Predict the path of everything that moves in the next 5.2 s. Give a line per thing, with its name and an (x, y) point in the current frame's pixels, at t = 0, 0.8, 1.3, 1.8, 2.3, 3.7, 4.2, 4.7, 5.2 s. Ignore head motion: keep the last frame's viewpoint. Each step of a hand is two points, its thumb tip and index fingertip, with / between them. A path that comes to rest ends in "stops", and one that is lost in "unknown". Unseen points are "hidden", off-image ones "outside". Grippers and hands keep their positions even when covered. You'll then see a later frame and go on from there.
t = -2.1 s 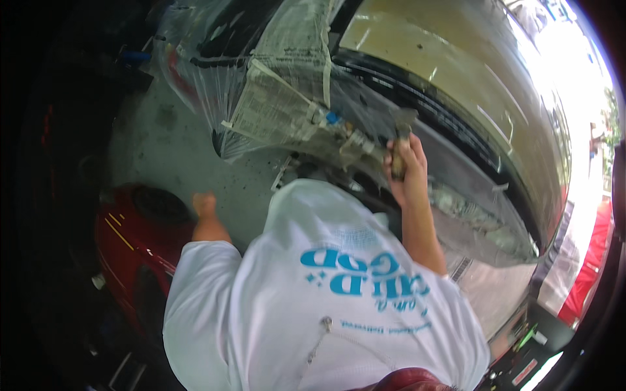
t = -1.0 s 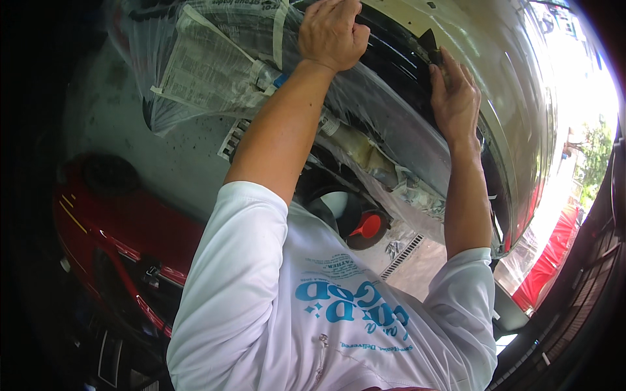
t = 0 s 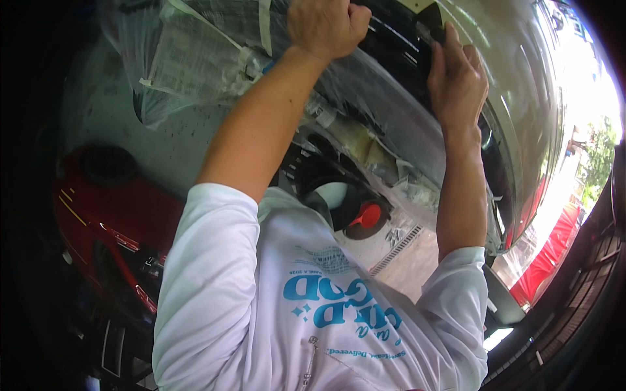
right hand: (436, 47)/(443, 25) (435, 59)/(444, 37) (437, 59)/(448, 37) (435, 56)/(448, 36) (433, 51)/(441, 28) (439, 55)/(447, 34) stops

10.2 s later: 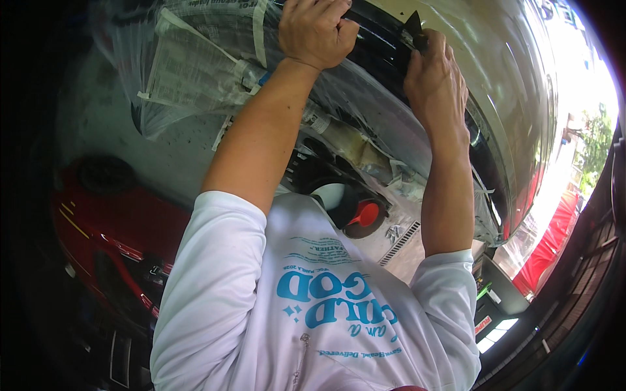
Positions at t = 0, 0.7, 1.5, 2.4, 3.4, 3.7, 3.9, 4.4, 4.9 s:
metal scraper with wooden handle: (420, 41) (425, 55) (425, 47) (437, 50) (432, 50) (436, 48) (439, 54) (434, 45) (430, 42)
right hand: (417, 51)/(426, 36) (420, 55)/(432, 50) (418, 52)/(431, 49) (428, 50)/(441, 52) (421, 48)/(432, 46) (427, 49)/(437, 50) (428, 53)/(438, 51) (427, 47)/(437, 47) (422, 42)/(433, 42)

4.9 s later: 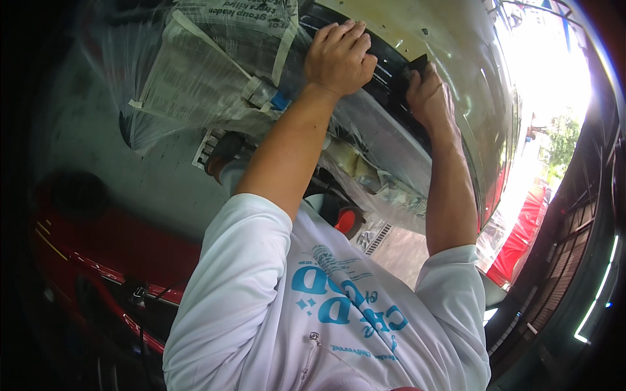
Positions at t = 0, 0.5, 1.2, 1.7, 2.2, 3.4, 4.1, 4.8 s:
metal scraper with wooden handle: (421, 70) (450, 153) (416, 224) (425, 185) (435, 101) (432, 87) (391, 54) (392, 54)
left hand: (364, 48)/(365, 37) (360, 48)/(363, 35) (344, 39)/(346, 24) (383, 71)/(387, 52) (359, 37)/(361, 22) (349, 36)/(351, 24) (352, 40)/(352, 29) (359, 40)/(355, 28)
right hand: (415, 71)/(423, 70) (449, 135)/(446, 134) (423, 217)/(423, 211) (433, 180)/(426, 172) (432, 105)/(433, 98) (431, 93)/(435, 86) (393, 61)/(399, 57) (393, 63)/(402, 61)

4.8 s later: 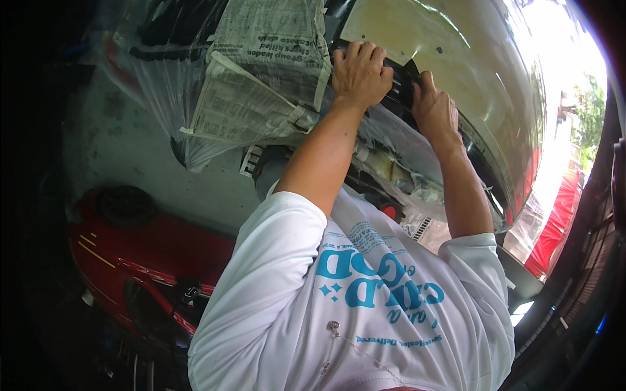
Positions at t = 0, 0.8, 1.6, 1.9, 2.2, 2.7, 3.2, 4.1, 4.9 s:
metal scraper with wooden handle: (415, 77) (439, 92) (443, 101) (445, 96) (430, 90) (449, 112) (435, 93) (431, 89) (432, 89)
right hand: (416, 86)/(423, 82) (437, 98)/(444, 96) (437, 105)/(445, 103) (438, 101)/(446, 100) (427, 96)/(436, 95) (442, 113)/(451, 107) (434, 94)/(440, 93) (431, 90)/(435, 89) (430, 89)/(435, 89)

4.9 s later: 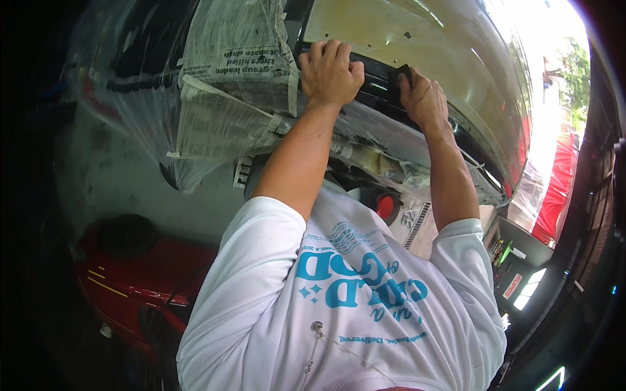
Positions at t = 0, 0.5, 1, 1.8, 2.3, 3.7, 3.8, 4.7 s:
metal scraper with wooden handle: (406, 75) (446, 110) (407, 231) (401, 224) (377, 204) (334, 186) (331, 186) (315, 178)
left hand: (350, 63)/(347, 51) (348, 59)/(343, 48) (362, 65)/(357, 49) (391, 168)/(386, 162) (378, 182)/(375, 179) (338, 190)/(335, 181) (335, 188)/(332, 180) (319, 180)/(314, 175)
right hand: (403, 76)/(409, 75) (441, 108)/(442, 109) (413, 214)/(405, 218) (415, 211)/(408, 212) (390, 196)/(386, 192) (321, 194)/(327, 198) (317, 194)/(321, 197) (364, 211)/(363, 215)

